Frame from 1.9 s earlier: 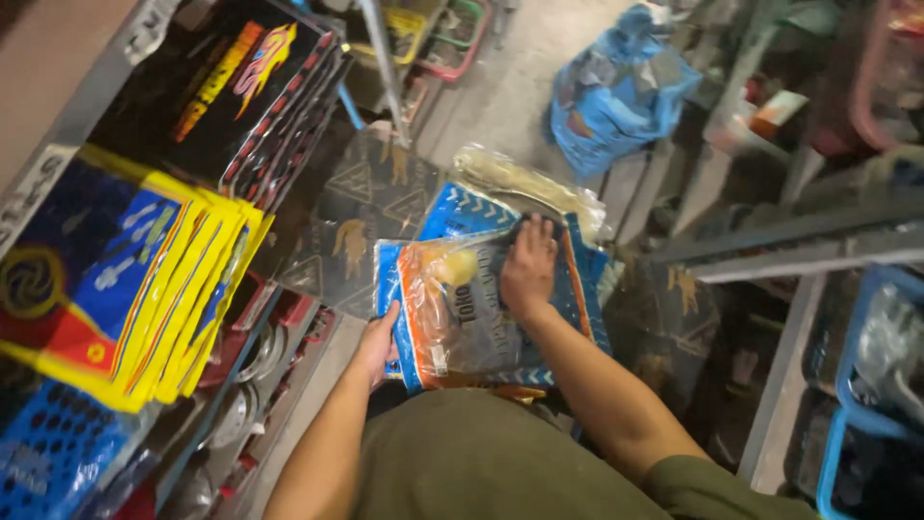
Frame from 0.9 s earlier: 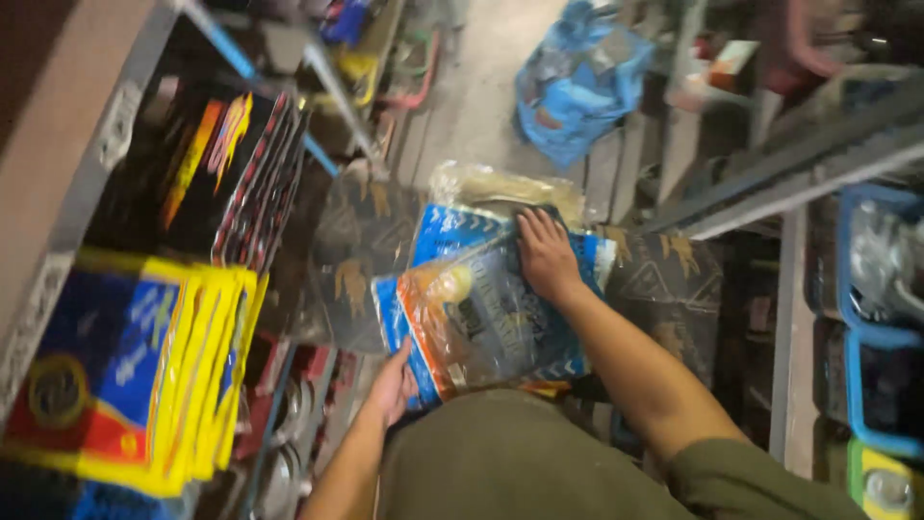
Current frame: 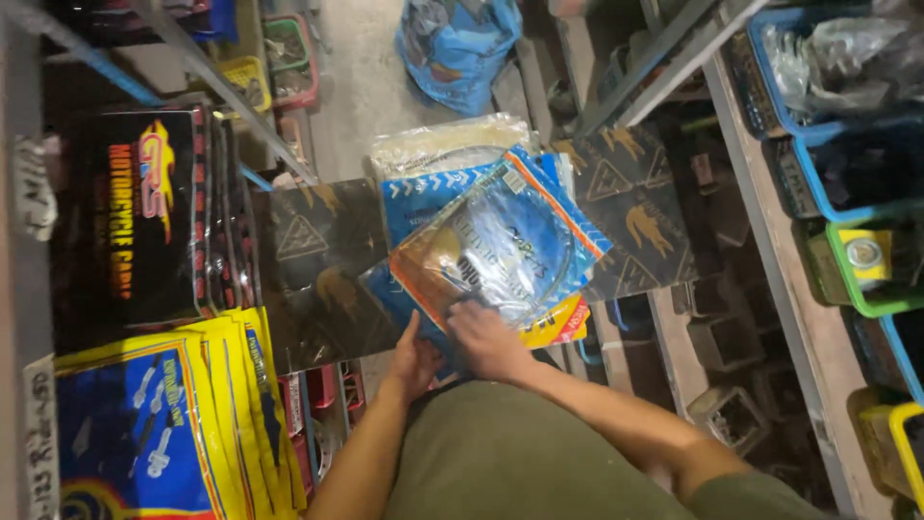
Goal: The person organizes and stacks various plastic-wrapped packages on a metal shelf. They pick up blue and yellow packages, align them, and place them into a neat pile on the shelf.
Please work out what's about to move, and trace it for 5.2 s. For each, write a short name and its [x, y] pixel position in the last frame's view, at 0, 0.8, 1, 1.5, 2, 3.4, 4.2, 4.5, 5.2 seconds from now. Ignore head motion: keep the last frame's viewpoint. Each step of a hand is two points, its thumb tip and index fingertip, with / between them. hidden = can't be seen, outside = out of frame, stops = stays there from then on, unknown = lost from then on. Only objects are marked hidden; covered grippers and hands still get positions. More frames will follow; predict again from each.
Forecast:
clear orange and blue Toko package: [495, 248] [507, 274] [509, 282] [510, 278] [507, 281] [492, 274] [493, 284] [504, 285] [487, 258]
dark grey wiping cloth: [466, 312] [553, 200] [518, 189] [422, 301] [529, 190] [559, 286] [435, 339] [460, 261] [551, 245]
left hand: [416, 305]/[444, 319] [455, 323]/[458, 338] [451, 332]/[457, 354] [454, 342]/[459, 349] [448, 336]/[439, 353] [432, 331]/[429, 353] [453, 366]/[456, 368] [460, 356]/[465, 371] [443, 298]/[438, 315]
right hand: [464, 343]/[451, 318] [544, 221]/[536, 194] [510, 218]/[502, 188] [444, 316]/[399, 309] [518, 204]/[509, 189] [544, 301]/[550, 273] [463, 366]/[422, 352] [478, 281]/[447, 264] [550, 270]/[542, 234]

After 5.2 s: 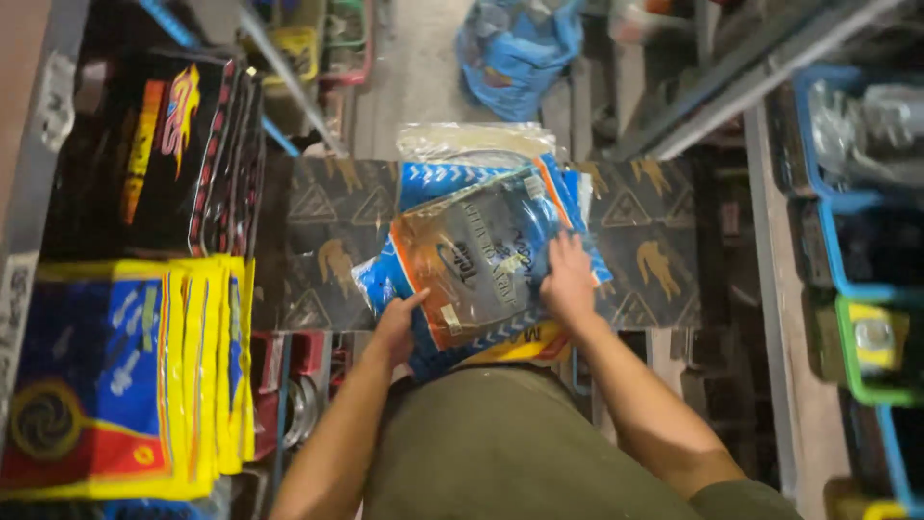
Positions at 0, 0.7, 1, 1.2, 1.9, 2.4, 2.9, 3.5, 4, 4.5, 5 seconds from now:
clear orange and blue Toko package: [494, 251] [487, 250] [482, 262] [481, 266] [500, 265] [497, 272] [490, 256] [481, 259] [486, 275] [496, 277] [499, 273]
dark grey wiping cloth: [560, 253] [472, 291] [550, 248] [519, 222] [425, 266] [542, 192] [556, 273] [427, 296] [416, 260] [526, 203] [528, 205]
left hand: [441, 279]/[434, 296] [426, 284]/[425, 305] [423, 282]/[421, 298] [428, 284]/[418, 305] [396, 298]/[405, 310] [430, 289]/[432, 311] [423, 280]/[427, 294] [390, 270]/[420, 280] [418, 302]/[415, 316] [425, 311]/[432, 316] [425, 299]/[423, 315]
right hand: [554, 278]/[553, 240] [468, 319]/[463, 284] [540, 272]/[543, 233] [505, 245]/[511, 212] [426, 306]/[404, 270] [522, 220]/[533, 185] [528, 281]/[554, 260] [415, 337]/[413, 296] [407, 290]/[392, 260] [510, 228]/[511, 193] [499, 221]/[518, 190]

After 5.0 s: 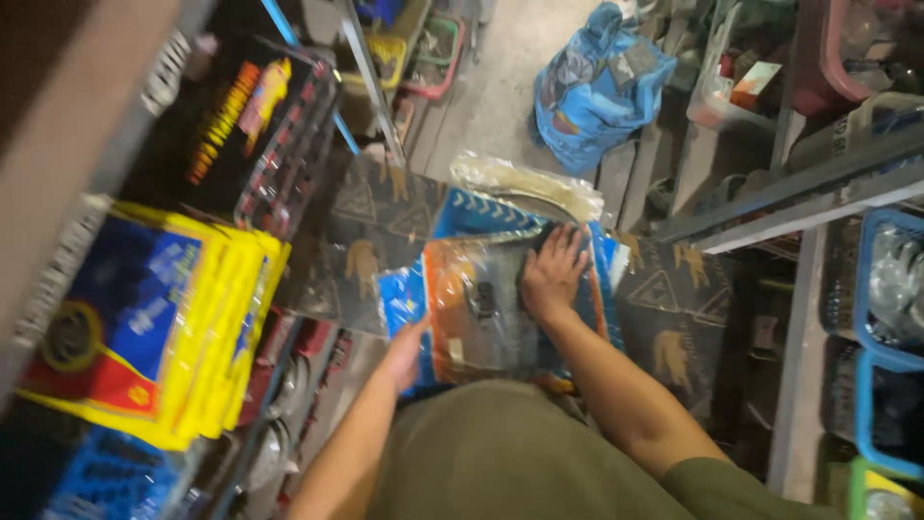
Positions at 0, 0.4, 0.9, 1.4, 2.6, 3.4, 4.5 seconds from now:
clear orange and blue Toko package: [514, 303] [510, 282] [493, 266] [524, 281] [500, 223] [295, 424] outside
dark grey wiping cloth: [562, 247] [431, 244] [497, 314] [618, 304] [605, 273] [509, 332] hidden
left hand: [436, 309]/[429, 321] [394, 268]/[439, 285] [410, 270]/[434, 278] [449, 278]/[421, 268] [422, 260]/[417, 236] [327, 506]/[290, 488] outside
right hand: [528, 253]/[556, 229] [407, 264]/[420, 233] [475, 342]/[481, 307] [604, 312]/[614, 292] [595, 282]/[594, 273] [424, 363]/[391, 313] [187, 486]/[166, 460]

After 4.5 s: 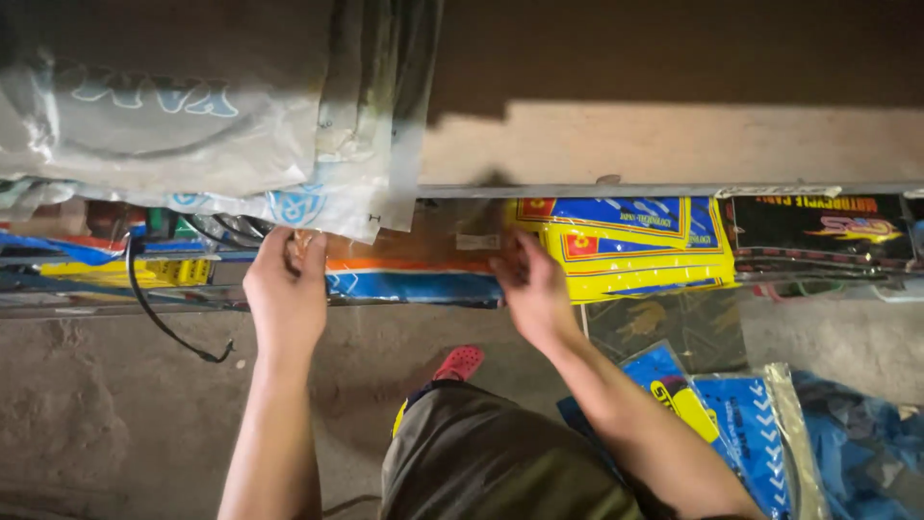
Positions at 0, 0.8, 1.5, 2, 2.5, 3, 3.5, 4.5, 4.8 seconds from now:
clear orange and blue Toko package: [411, 243] [414, 231] [414, 231] [414, 231] [414, 231] [414, 231] [390, 232] [409, 222] [407, 227]
stack of yellow and blue packages: [621, 238] [612, 236] [596, 228] [587, 224] [592, 221] [605, 211] stops
left hand: [323, 244]/[302, 229] [536, 264]/[537, 246] [565, 293]/[585, 271] [552, 277]/[554, 247] [541, 274]/[552, 262] [447, 270]/[425, 239] [336, 250]/[286, 245] [361, 238]/[328, 258] [368, 249]/[304, 233]
right hand: [486, 267]/[496, 240] [600, 251]/[606, 234] [651, 263]/[656, 234] [648, 254]/[640, 226] [668, 269]/[655, 252] [560, 299]/[557, 282] [466, 264]/[493, 258] [475, 244]/[491, 216] [463, 253]/[480, 236]

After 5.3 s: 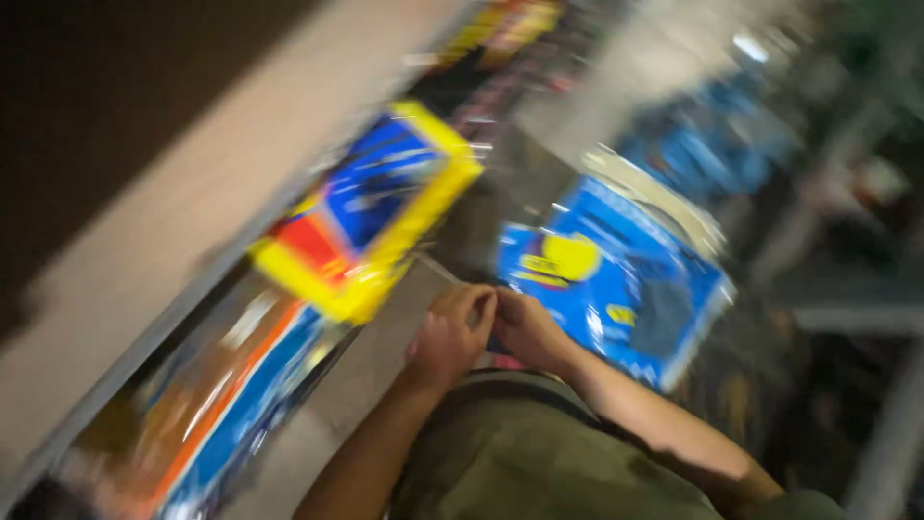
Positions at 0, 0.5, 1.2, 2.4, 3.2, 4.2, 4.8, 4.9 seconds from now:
blue STR package: [599, 300] [592, 300] [645, 334] [618, 307] [602, 302] [624, 313] [636, 299] [634, 296]
dark grey wiping cloth: [661, 313] [705, 314] [693, 294] [691, 266] [713, 282] [734, 279] [595, 243] [588, 241]
left hand: [498, 298]/[496, 292] [514, 281]/[484, 262] [532, 305]/[532, 302] [534, 277]/[544, 283] [531, 268]/[529, 273] [520, 276]/[519, 282] [539, 250]/[533, 269] [522, 244]/[539, 259]
right hand: [487, 325]/[485, 317] [638, 339]/[665, 324] [613, 322]/[609, 301] [640, 281]/[659, 268] [661, 291]/[676, 272] [655, 296]/[662, 270] [512, 292]/[516, 273] [525, 273]/[520, 261]

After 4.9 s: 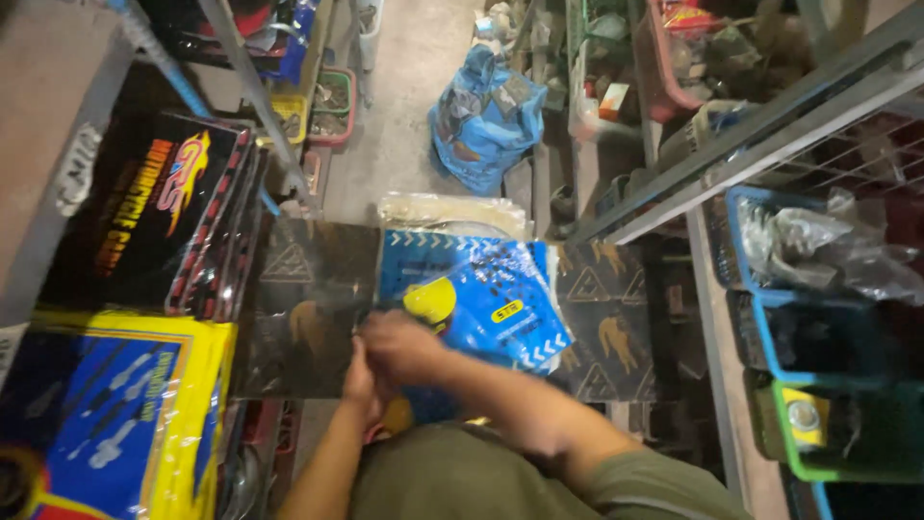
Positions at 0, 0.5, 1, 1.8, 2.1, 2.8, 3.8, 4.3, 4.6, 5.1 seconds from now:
blue STR package: [469, 325] [456, 320] [452, 320] [479, 328] [478, 336] [485, 322] [434, 304] [430, 319] [437, 315] [445, 320]
dark grey wiping cloth: [378, 326] [500, 281] [422, 336] [422, 318] [427, 305] [446, 321] [403, 358] [488, 316] [466, 271] [384, 314]
left hand: [355, 334]/[386, 328] [387, 333]/[385, 342] [385, 336]/[384, 345] [393, 363]/[399, 361] [390, 364]/[393, 357] [406, 341]/[398, 330] [366, 336]/[377, 338] [368, 343]/[378, 348] [368, 361]/[373, 363] [366, 370]/[382, 379]
right hand: [375, 356]/[364, 348] [480, 291]/[489, 267] [413, 363]/[408, 333] [389, 357]/[385, 333] [424, 328]/[404, 319] [440, 341]/[432, 321] [393, 384]/[385, 355] [479, 348]/[475, 319] [453, 296]/[451, 272] [399, 335]/[380, 317]

